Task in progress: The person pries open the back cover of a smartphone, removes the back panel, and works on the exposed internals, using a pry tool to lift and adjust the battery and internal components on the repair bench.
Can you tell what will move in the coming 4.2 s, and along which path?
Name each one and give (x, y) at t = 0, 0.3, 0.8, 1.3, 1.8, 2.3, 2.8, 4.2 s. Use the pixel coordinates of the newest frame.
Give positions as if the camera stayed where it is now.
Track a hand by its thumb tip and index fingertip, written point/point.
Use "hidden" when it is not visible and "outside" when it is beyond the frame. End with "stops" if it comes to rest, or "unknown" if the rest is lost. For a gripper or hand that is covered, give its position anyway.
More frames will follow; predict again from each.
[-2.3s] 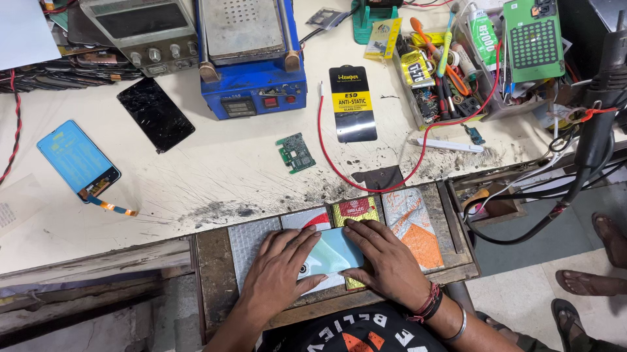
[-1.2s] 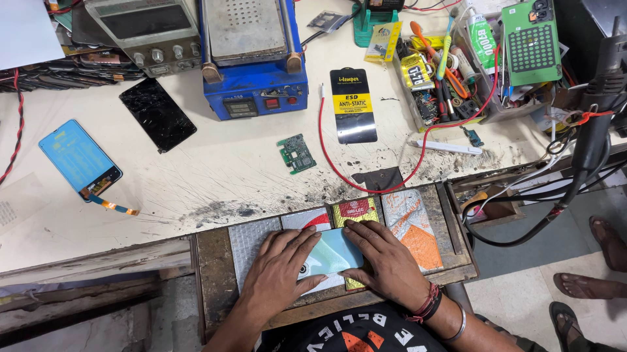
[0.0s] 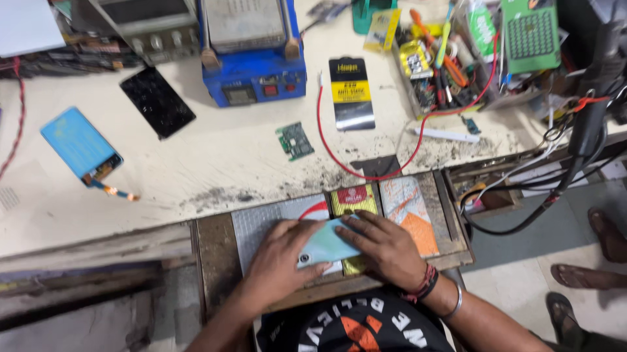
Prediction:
light blue smartphone with cracked screen: (328, 242) (324, 224) (312, 210) (310, 215) (311, 217) (312, 218) (360, 235) (329, 227)
phone back cover, light blue with dark inner side: (328, 242) hidden hidden hidden hidden hidden hidden (329, 227)
left hand: (327, 267)/(319, 222) (242, 205)/(292, 185) (265, 192)/(328, 187) (266, 196)/(324, 191) (267, 197)/(325, 194) (264, 200)/(327, 192) (342, 254)/(311, 186) (305, 205)/(338, 187)
right hand: (362, 262)/(339, 227) (350, 242)/(340, 242) (334, 236)/(321, 236) (327, 245)/(315, 242) (324, 251)/(317, 251) (329, 255)/(323, 247) (391, 241)/(393, 239) (365, 198)/(362, 188)

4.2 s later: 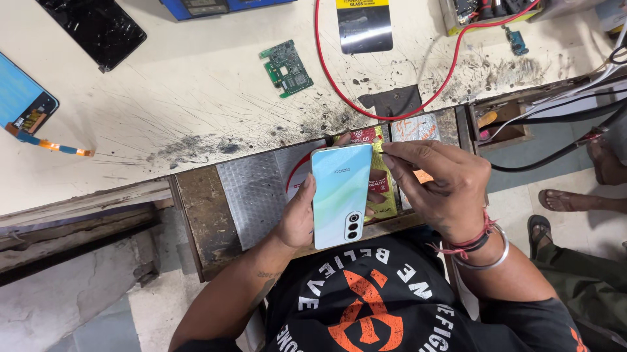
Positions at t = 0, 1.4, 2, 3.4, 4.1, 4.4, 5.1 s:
light blue smartphone with cracked screen: (340, 196) (346, 201) (351, 209) (346, 207) (349, 203) (353, 202) (334, 191)
phone back cover, light blue with dark inner side: (340, 196) (346, 201) (351, 209) (346, 209) (349, 205) (351, 206) (318, 201)
left hand: (308, 170)/(350, 138) (317, 183)/(354, 147) (325, 184)/(359, 149) (325, 193)/(363, 155) (328, 195)/(365, 154) (341, 205)/(371, 162) (345, 198)/(332, 148)
right hand: (390, 159)/(389, 145) (397, 159)/(386, 141) (409, 163)/(396, 150) (398, 170)/(394, 162) (407, 171)/(397, 161) (401, 176)/(402, 163) (379, 188)/(384, 177)

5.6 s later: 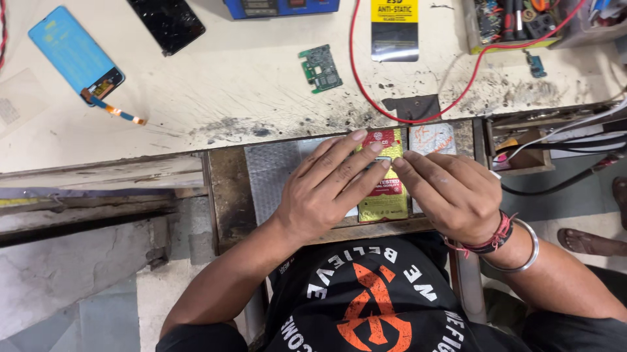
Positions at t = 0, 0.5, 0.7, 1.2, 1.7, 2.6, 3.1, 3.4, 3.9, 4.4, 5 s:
light blue smartphone with cracked screen: (372, 163) (385, 166) (388, 163) hidden hidden (419, 163) (402, 158) (403, 160) hidden hidden (431, 176)
white pry tool: hidden (413, 170) (415, 165) hidden hidden (442, 164) hidden hidden hidden hidden hidden
left hand: (368, 178)/(383, 160) (380, 179)/(391, 170) (387, 178)/(395, 159) (402, 166)/(408, 148) (400, 166)/(409, 152) (405, 175)/(412, 156) (397, 173)/(401, 161) (399, 178)/(400, 171) (415, 175)/(406, 169) (407, 174)/(403, 170) (428, 176)/(425, 173)
right hand: (415, 174)/(399, 160) (403, 177)/(407, 170) (404, 177)/(408, 171) (418, 171)/(423, 160) (424, 173)/(423, 160) (414, 176)/(416, 165) (413, 176)/(415, 163) (413, 177)/(413, 167) (406, 187)/(410, 180) (408, 188)/(414, 178) (424, 195)/(427, 184)

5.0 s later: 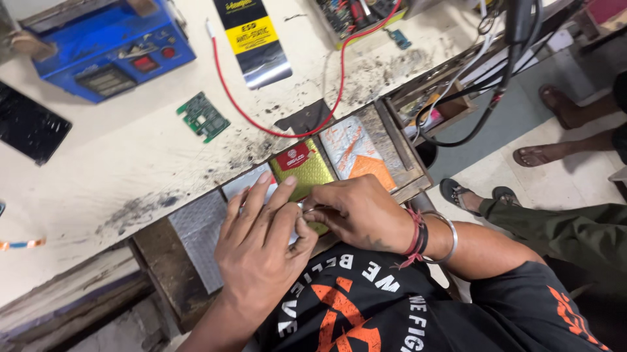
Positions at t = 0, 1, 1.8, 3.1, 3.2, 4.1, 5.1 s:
light blue smartphone with cracked screen: (296, 208) (314, 221) (267, 207) (255, 203) (255, 202) (264, 236) (252, 245)
white pry tool: hidden hidden (324, 61) (306, 53) stops
left hand: (293, 209)/(289, 209) (305, 222)/(305, 218) (278, 211)/(266, 211) (270, 236)/(251, 200) (271, 237)/(251, 201) (228, 288)/(268, 196) (219, 299)/(247, 227)
right hand: (313, 219)/(312, 207) (324, 231)/(325, 220) (309, 125)/(297, 124) (276, 218)/(276, 191) (277, 221)/(277, 194) (283, 223)/(289, 214) (274, 238)/(280, 232)

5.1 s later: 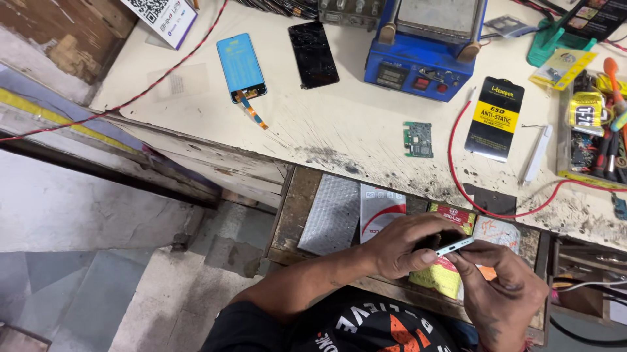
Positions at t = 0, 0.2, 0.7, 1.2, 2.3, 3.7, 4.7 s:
light blue smartphone with cracked screen: (451, 247) (450, 249) (456, 230) (467, 222) (450, 215) (428, 254) (438, 256)
phone back cover, light blue with dark inner side: hidden hidden hidden hidden (438, 232) (433, 281) (535, 301)
left hand: (431, 259)/(453, 233) (430, 260)/(452, 232) (437, 228)/(463, 223) (450, 220)/(472, 220) (433, 204)/(460, 213) (420, 218)/(456, 255) (439, 273)/(449, 284)
right hand: (459, 257)/(471, 257) (455, 254)/(462, 259) (460, 245)/(474, 246) (456, 232)/(466, 230) (442, 247)/(452, 244) (454, 305)/(453, 304) (558, 291)/(561, 286)

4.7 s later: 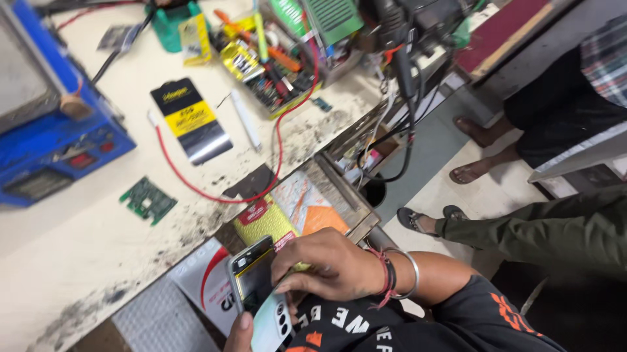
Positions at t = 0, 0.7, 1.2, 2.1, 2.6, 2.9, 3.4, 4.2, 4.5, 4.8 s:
light blue smartphone with cracked screen: (255, 279) (186, 285) (195, 290) (186, 333) (188, 342) (188, 350) (191, 350) outside outside outside
phone back cover, light blue with dark inner side: (273, 321) (257, 286) (249, 282) (225, 276) (228, 274) (231, 270) (228, 271) (236, 287) (232, 290) (240, 282)
left hand: (264, 295)/(286, 282) (233, 249)/(236, 233) (227, 246)/(217, 230) (225, 334)/(168, 315) (228, 336)/(160, 322) (232, 331)/(161, 327) (234, 335)/(170, 332) outside/(172, 345) outside outside/(178, 349)
right hand: (282, 288)/(281, 278) (271, 311)/(255, 278) (278, 308)/(253, 283) (248, 307)/(250, 307) (251, 303)/(255, 303) (253, 295)/(262, 299) (256, 295)/(260, 300) (252, 328)/(238, 305) (247, 327)/(228, 305) (264, 304)/(252, 299)

